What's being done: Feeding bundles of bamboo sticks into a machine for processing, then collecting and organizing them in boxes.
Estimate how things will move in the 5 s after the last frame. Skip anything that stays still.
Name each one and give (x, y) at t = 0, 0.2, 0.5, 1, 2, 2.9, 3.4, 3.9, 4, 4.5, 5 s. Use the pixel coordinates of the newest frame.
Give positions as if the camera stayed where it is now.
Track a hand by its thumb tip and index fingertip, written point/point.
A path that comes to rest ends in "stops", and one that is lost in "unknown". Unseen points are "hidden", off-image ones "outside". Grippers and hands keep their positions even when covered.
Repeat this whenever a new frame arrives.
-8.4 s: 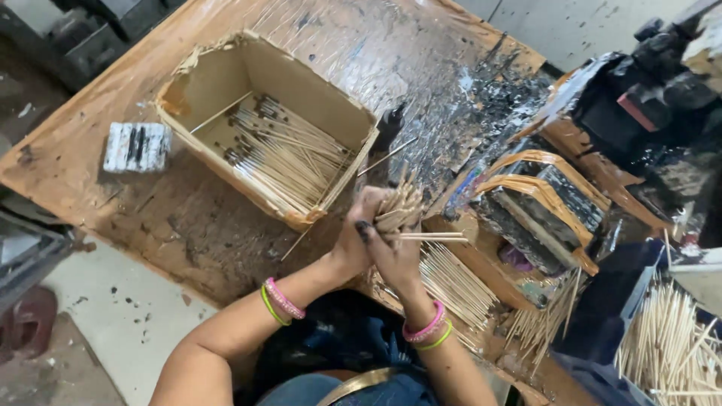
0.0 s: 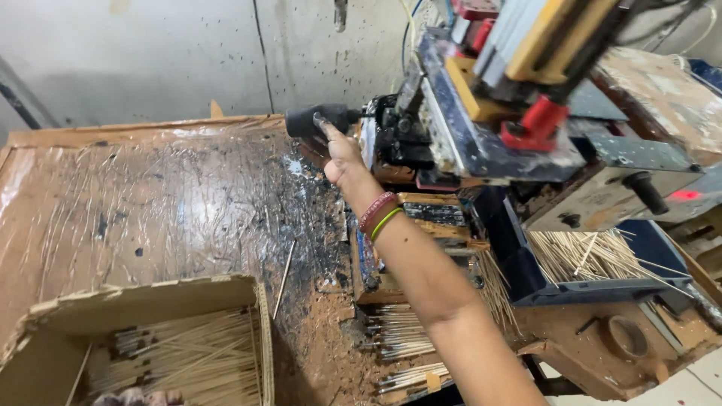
bundle of wooden-handled brushes: hidden hidden outside outside outside outside outside outside outside (345, 391) (404, 401)
worn open cardboard box: (141, 350) (141, 350) (141, 350) (141, 350) (180, 359) outside stops
black squeeze bottle: (319, 121) (293, 156) (266, 200) (263, 244) (259, 256) stops
single wooden-handled brush: (284, 279) (284, 279) (284, 279) hidden hidden (285, 283) (302, 341) outside outside (379, 365) hidden
right hand: (322, 117)/(317, 120) (292, 155)/(295, 150) (263, 203)/(269, 189) (261, 251)/(262, 225) (307, 345)/(301, 341) (293, 315)/(271, 321) outside outside outside (390, 360)/(380, 346) (435, 384)/(433, 350)

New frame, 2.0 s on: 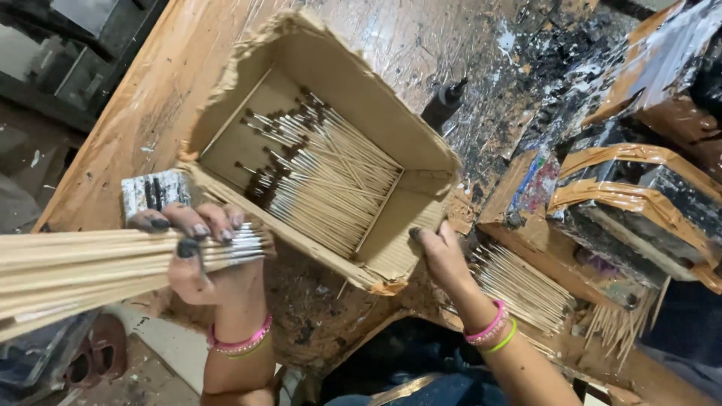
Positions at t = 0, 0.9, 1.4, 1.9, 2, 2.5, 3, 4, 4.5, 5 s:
bundle of wooden-handled brushes: (118, 268) (144, 232) (135, 228) (214, 203) (296, 232) (436, 289) (467, 332) (514, 382) (512, 376) (510, 374)
worn open cardboard box: (322, 156) (326, 204) stops
single wooden-handled brush: hidden (434, 156) (417, 218) (397, 291) (429, 308) (476, 294) hidden hidden hidden hidden
left hand: (191, 251)/(164, 221) (163, 218)/(159, 200) (176, 210)/(150, 197) (283, 249)/(279, 213) (343, 294)/(345, 262) (445, 317)/(458, 297) (464, 382)/(472, 359) outside/(495, 377) outside/(486, 373) outside/(493, 367)
right hand: (420, 224)/(415, 216) (422, 189)/(401, 180) (374, 288)/(360, 280) (402, 319)/(385, 303) (425, 336)/(411, 325) (491, 299)/(491, 281) (512, 350)/(537, 326) outside/(552, 401) outside/(535, 398) outside/(519, 389)

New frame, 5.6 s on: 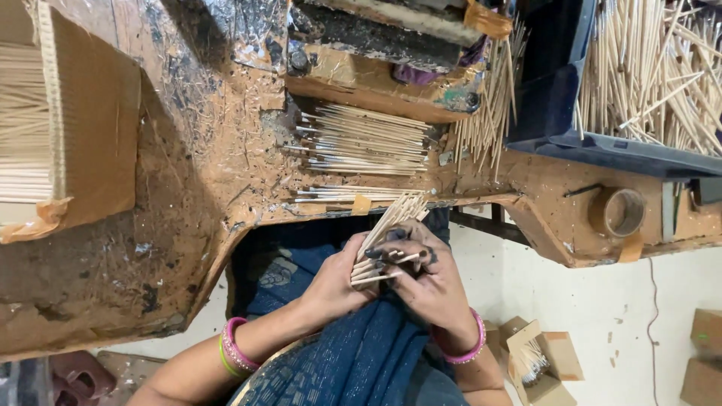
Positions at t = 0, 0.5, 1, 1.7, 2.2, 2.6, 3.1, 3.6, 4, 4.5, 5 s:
bundle of wooden-handled brushes: (384, 237) (379, 238) (373, 240) (368, 241) (363, 255) (365, 256) (357, 254) (194, 246) outside outside outside
left hand: (377, 290)/(376, 237) (374, 286)/(372, 238) (369, 283)/(369, 232) (375, 284)/(367, 233) (377, 289)/(377, 240) (378, 294)/(376, 241) (370, 289)/(371, 234) (267, 224)/(296, 214) (218, 172)/(195, 143) (180, 165)/(191, 140) (215, 177)/(237, 151)
right hand: (387, 270)/(381, 248) (405, 263)/(411, 229) (519, 278)/(505, 272) (529, 267)/(508, 241) (397, 277)/(387, 253) (408, 272)/(399, 246) (565, 324)/(565, 307) (265, 333)/(264, 328) (252, 226)/(231, 173) (237, 134)/(205, 118) (258, 198)/(227, 197)

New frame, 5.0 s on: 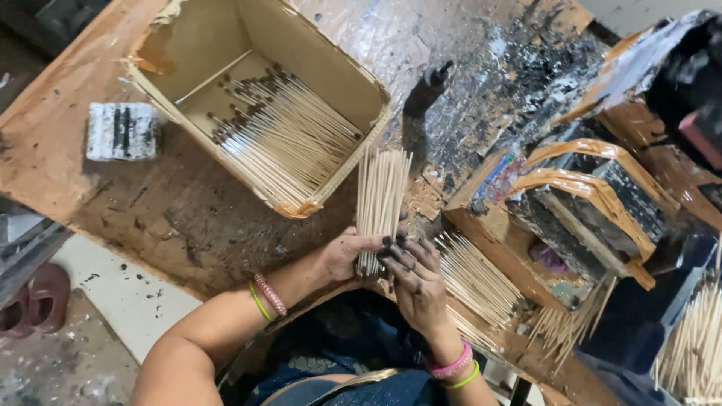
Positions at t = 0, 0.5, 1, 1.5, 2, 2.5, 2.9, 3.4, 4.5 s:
bundle of wooden-handled brushes: (381, 205) (415, 220) (414, 195) (409, 214) stops
worn open cardboard box: (259, 99) (259, 99) (259, 99) (296, 118) (298, 118) (305, 113) (313, 122) (307, 116) (332, 143)
single wooden-handled brush: hidden hidden hidden (341, 178) (341, 178) (339, 174) (347, 193) (336, 171) (319, 142)
left hand: (381, 239)/(397, 230) (400, 255)/(410, 226) (393, 251)/(398, 206) (355, 244)/(353, 221) (223, 106)/(204, 78) (237, 121)/(239, 51) (228, 104)/(237, 43) (194, 91)/(202, 37) (198, 154)/(194, 136)
right hand: (400, 268)/(389, 257) (377, 230)/(392, 211) (407, 212)/(439, 188) (373, 197)/(374, 188) (367, 199)/(393, 175) (359, 173)/(351, 160) (373, 175)/(365, 165) (377, 165)/(377, 163) (354, 133)/(343, 123)

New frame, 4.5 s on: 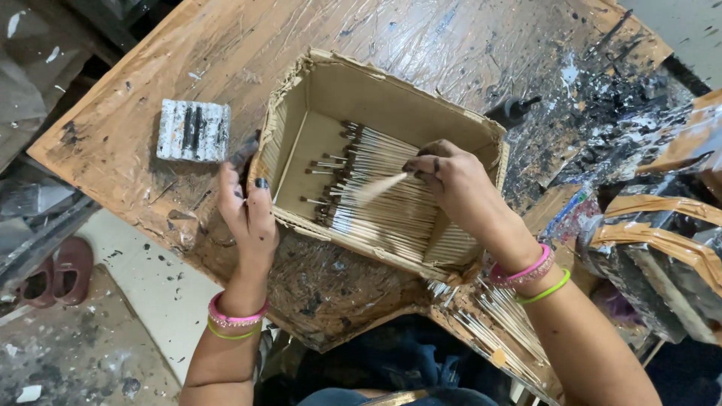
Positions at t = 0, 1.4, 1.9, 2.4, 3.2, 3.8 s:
worn open cardboard box: (378, 167) (336, 158) (364, 167) stops
single wooden-handled brush: (384, 186) (347, 148) hidden hidden hidden hidden
small pile of wooden sticks: (613, 365) (613, 365) (613, 365) (657, 393) (643, 404) (606, 371)
left hand: (256, 186)/(253, 165) (313, 234)/(298, 215) unknown
right hand: (422, 179)/(410, 167) (499, 239)/(467, 218) outside outside/(705, 404) outside (643, 359)/(636, 383)

